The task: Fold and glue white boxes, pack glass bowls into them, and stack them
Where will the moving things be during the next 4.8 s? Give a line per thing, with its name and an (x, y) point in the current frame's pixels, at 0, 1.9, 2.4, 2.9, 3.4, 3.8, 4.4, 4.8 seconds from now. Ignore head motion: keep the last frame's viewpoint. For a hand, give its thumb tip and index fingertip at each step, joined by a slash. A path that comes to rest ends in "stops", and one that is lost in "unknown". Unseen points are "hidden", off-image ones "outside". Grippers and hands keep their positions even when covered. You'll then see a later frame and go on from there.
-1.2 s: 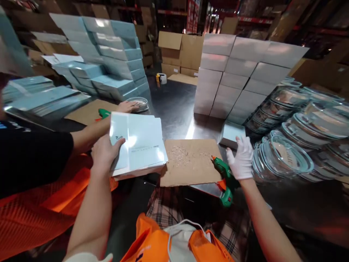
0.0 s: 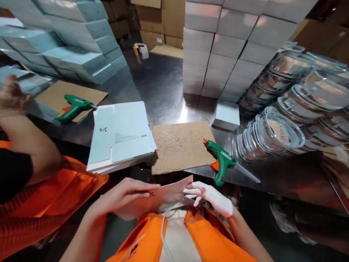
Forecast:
white cardboard box: (155, 198) (195, 191) (196, 187) (182, 178) (192, 171) (190, 170) (191, 172) (185, 170)
green hot glue gun: (221, 156) (221, 156) (221, 156) (221, 158) (241, 177) (206, 185) (223, 168) (232, 159)
left hand: (149, 197)/(159, 190) (181, 212)/(182, 189) (185, 204)/(183, 189) (174, 185)/(172, 178) (185, 172)/(183, 166) (188, 175)/(186, 170) (186, 177)/(183, 171) (174, 172)/(171, 166)
right hand: (198, 191)/(185, 193) (218, 189)/(222, 178) (212, 180)/(224, 169) (220, 168)/(222, 170) (223, 183)/(220, 192) (202, 189)/(203, 195) unknown

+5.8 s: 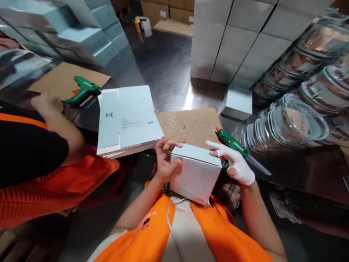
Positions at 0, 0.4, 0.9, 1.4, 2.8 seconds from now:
white cardboard box: (194, 172) (191, 174) (190, 168) (193, 156) (182, 144)
left hand: (179, 161)/(173, 142) (178, 162)/(183, 160) (169, 163)/(172, 160) (165, 164)/(160, 153) (236, 170)/(234, 157)
right hand: (226, 171)/(210, 156) (205, 172)/(195, 162) (214, 177)/(217, 160) (240, 173)/(246, 167) (249, 159)/(246, 157)

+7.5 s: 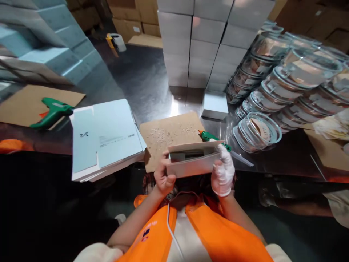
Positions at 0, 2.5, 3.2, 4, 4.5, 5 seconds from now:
white cardboard box: (195, 160) (190, 171) (153, 156) (145, 147) (139, 142) (153, 160)
green hot glue gun: (212, 138) (221, 169) (243, 165) (240, 167) (238, 168) (216, 148)
left hand: (172, 178)/(171, 162) (189, 171)/(185, 164) (148, 171)/(138, 165) unknown
right hand: (210, 157)/(214, 148) (211, 176)/(214, 178) (239, 174)/(227, 173) unknown

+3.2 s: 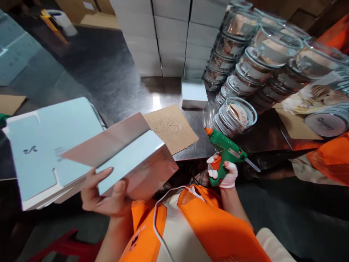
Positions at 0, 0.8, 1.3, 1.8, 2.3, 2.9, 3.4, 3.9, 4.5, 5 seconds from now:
white cardboard box: (128, 159) (116, 151) (108, 146) (132, 162) (175, 171) (169, 180) (149, 120) (168, 87) stops
green hot glue gun: (226, 149) (223, 152) (221, 154) (200, 137) (198, 136) (198, 136) (198, 136) (198, 136) (201, 136) (192, 150)

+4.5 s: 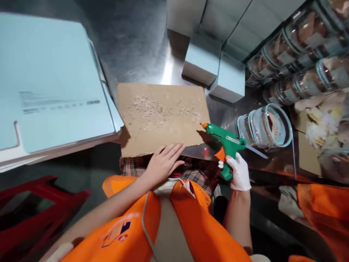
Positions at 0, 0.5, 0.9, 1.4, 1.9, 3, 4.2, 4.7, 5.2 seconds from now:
green hot glue gun: (226, 142) (207, 153) (214, 154) (222, 155) hidden (223, 156) (221, 149) (216, 146) (217, 146)
right hand: (224, 155)/(227, 155) (213, 167)/(211, 152) unknown

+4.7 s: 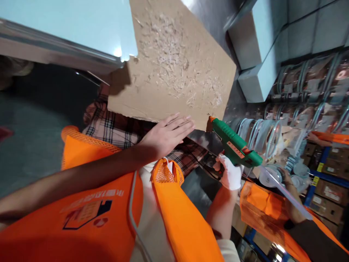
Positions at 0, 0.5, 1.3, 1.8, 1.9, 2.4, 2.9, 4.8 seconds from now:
green hot glue gun: (233, 144) (244, 147) (241, 139) (253, 139) (243, 135) (256, 127) (257, 124) (250, 153)
right hand: (218, 154)/(220, 160) (233, 162)/(239, 162) (229, 150)/(232, 150) (237, 149)/(241, 150) (232, 146)/(235, 148) (244, 143)/(247, 143) (244, 140)/(247, 139) (233, 163)/(227, 160)

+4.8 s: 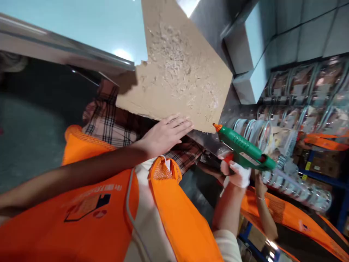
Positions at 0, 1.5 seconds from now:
green hot glue gun: (243, 150) (223, 153)
right hand: (228, 160)/(223, 157) (215, 166)/(213, 166)

